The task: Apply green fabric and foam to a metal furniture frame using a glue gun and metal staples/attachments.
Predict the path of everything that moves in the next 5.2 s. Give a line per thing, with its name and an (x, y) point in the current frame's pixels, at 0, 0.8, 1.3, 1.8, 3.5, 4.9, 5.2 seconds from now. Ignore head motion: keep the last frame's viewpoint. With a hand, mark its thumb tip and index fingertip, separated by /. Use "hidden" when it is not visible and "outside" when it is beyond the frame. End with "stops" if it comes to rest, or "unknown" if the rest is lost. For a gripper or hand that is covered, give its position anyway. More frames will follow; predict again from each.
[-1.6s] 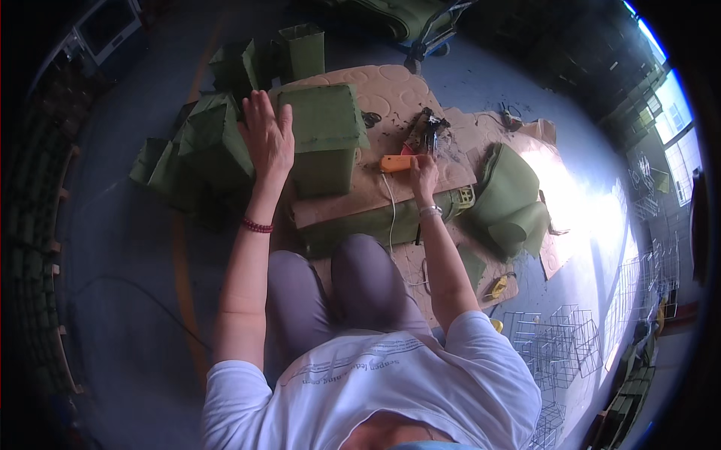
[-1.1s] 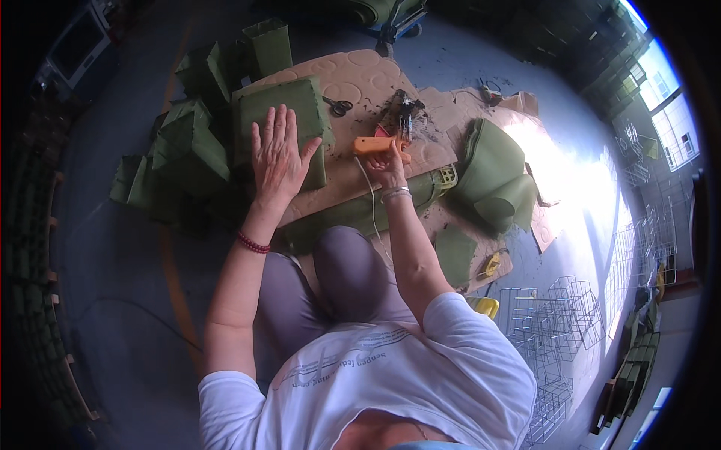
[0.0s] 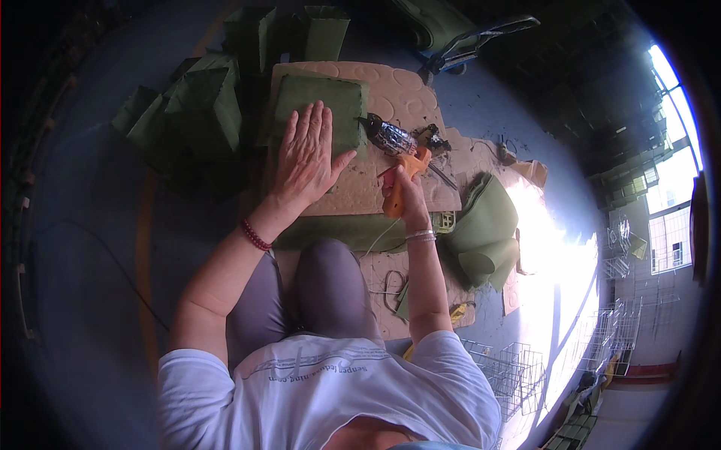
orange hot glue gun: (406, 157) (407, 130) (419, 176) (424, 181) (404, 165) (415, 169) (415, 169)
right hand: (397, 167)/(392, 170) (401, 137)/(399, 143) (412, 182)/(408, 187) (428, 175)/(417, 174) (394, 176)/(399, 182) (374, 148)/(366, 155) (362, 153)/(358, 155)

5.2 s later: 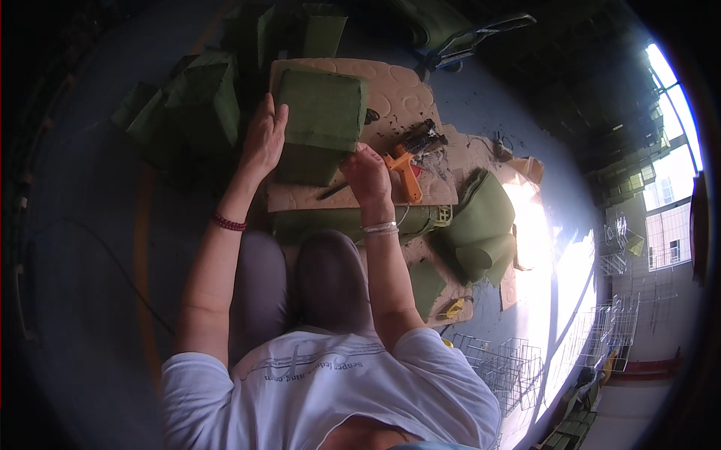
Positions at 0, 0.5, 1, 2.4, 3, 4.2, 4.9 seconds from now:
green fabric-covered wire frame box: (319, 124) (318, 124) (317, 123) (313, 124) (311, 124) (285, 116) (302, 123)
left hand: (282, 105)/(267, 96) (282, 106)/(268, 97) (274, 92)/(263, 89) (288, 68)/(275, 65) (286, 65)/(275, 63) (268, 57)/(260, 61) (278, 74)/(259, 73)
right hand: (359, 145)/(355, 147) (378, 114)/(362, 125) (371, 107)/(359, 115) (358, 86)/(344, 88) (358, 98)/(345, 98) (435, 365)/(421, 368) (446, 361)/(440, 363)

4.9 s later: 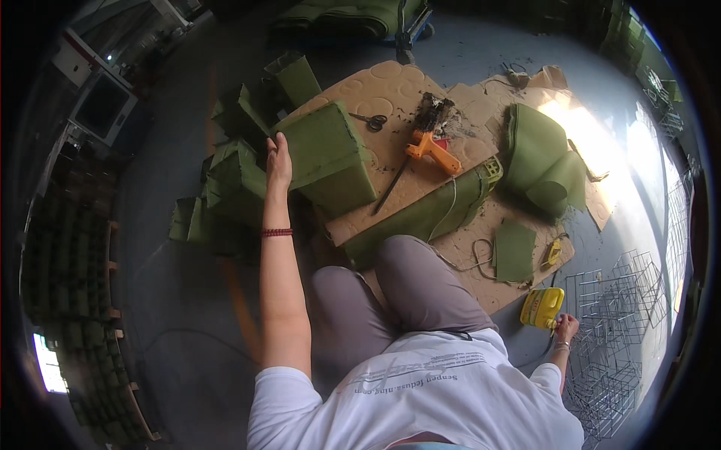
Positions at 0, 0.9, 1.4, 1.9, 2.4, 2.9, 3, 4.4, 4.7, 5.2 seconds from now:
left hand: (283, 131)/(271, 137) (289, 130)/(275, 136) (290, 133)/(274, 137) (291, 131)/(278, 137) (280, 127)/(277, 128) (282, 123)/(283, 123) (278, 122)/(275, 122) (244, 159)/(245, 153) (262, 147)/(251, 143) (323, 150)/(297, 132)
right hand: (564, 314)/(559, 319) (377, 106)/(380, 81) (328, 60)/(341, 42) (343, 83)/(355, 66) (385, 92)/(368, 108) (360, 92)/(343, 105) (365, 94)/(346, 107) (342, 101)/(351, 84) (378, 104)/(376, 109) (327, 171)/(328, 127)

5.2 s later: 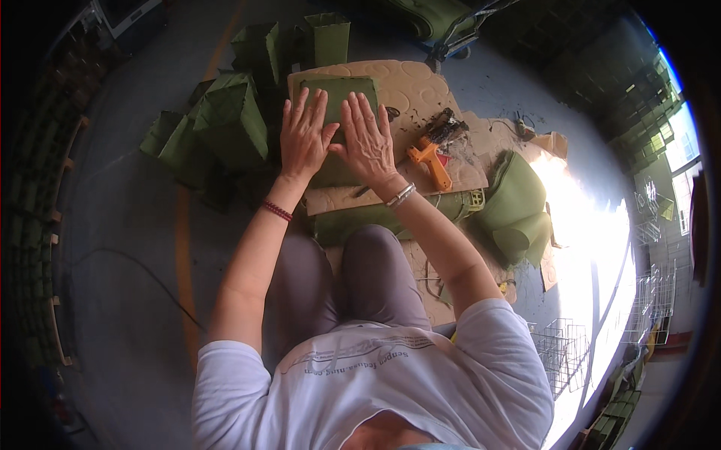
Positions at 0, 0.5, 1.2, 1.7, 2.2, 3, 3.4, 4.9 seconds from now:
left hand: (339, 122)/(319, 94) (308, 76)/(301, 60) (343, 74)/(330, 78) (320, 79)/(299, 75) (318, 91)/(291, 77) (351, 101)/(319, 87) (338, 72)/(331, 75) (289, 75)/(298, 69)
right hand: (333, 144)/(352, 102) (387, 84)/(386, 66) (338, 88)/(339, 85) (351, 84)/(365, 68) (383, 88)/(389, 78) (342, 83)/(345, 77) (338, 77)/(348, 83) (332, 76)/(335, 64)

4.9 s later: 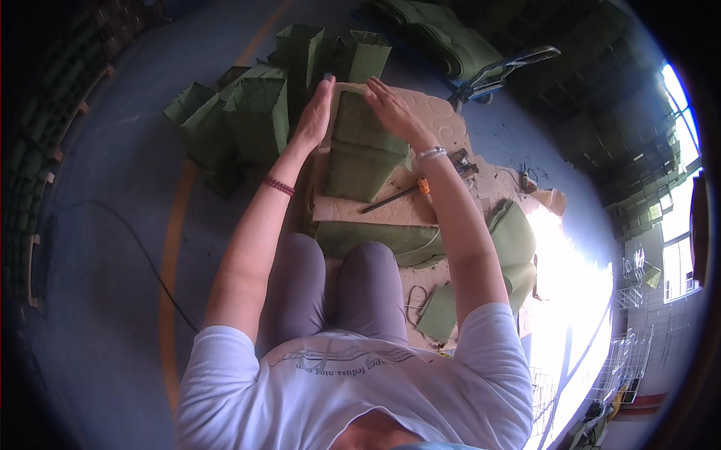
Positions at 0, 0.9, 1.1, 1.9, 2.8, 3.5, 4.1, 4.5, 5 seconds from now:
green fabric-covered wire frame box: (365, 144) (369, 146) (372, 147) (386, 142) (361, 155) (357, 145) (358, 150) (362, 157) (342, 159)
left hand: (332, 81)/(337, 78) (342, 105)/(356, 103) (341, 111)/(353, 108) (333, 97)/(339, 106) (354, 64)/(360, 78) (291, 110)/(333, 118) (377, 157)/(368, 142) (322, 126)/(324, 132) (304, 144)/(294, 140)
right hand: (370, 93)/(373, 82) (391, 139)/(412, 115) (411, 141)/(419, 126) (426, 174)/(411, 163) (400, 161)/(409, 146) (431, 131)/(401, 118) (374, 181)/(378, 169) (431, 161)/(439, 155) (424, 180)/(418, 183)

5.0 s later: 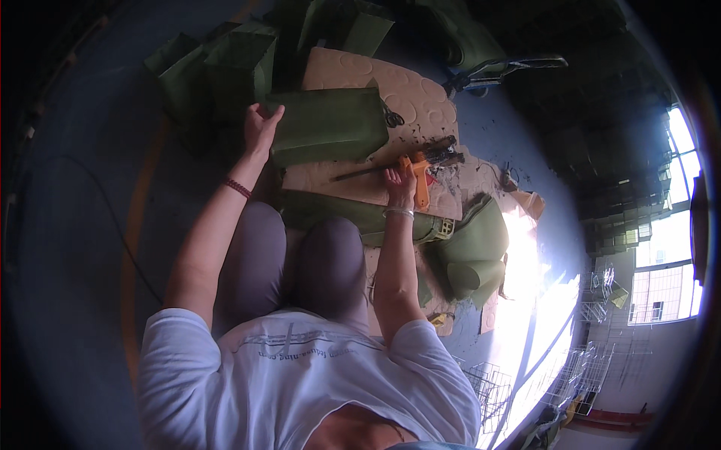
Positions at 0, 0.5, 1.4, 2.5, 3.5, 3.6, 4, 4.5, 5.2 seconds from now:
orange hot glue gun: (419, 165) (427, 175) (477, 168) (374, 130) (398, 144) (403, 149) (388, 123) (406, 82) (449, 77)
left hand: (288, 104)/(278, 99) (336, 115)/(332, 94) unknown
right hand: (409, 162)/(402, 163) (414, 174)/(408, 178) (460, 167)/(461, 166) (358, 129)/(357, 127) (389, 136)/(380, 141) (393, 142)/(384, 147) (366, 134)/(373, 132) (400, 95)/(421, 89) (441, 87)/(462, 88)

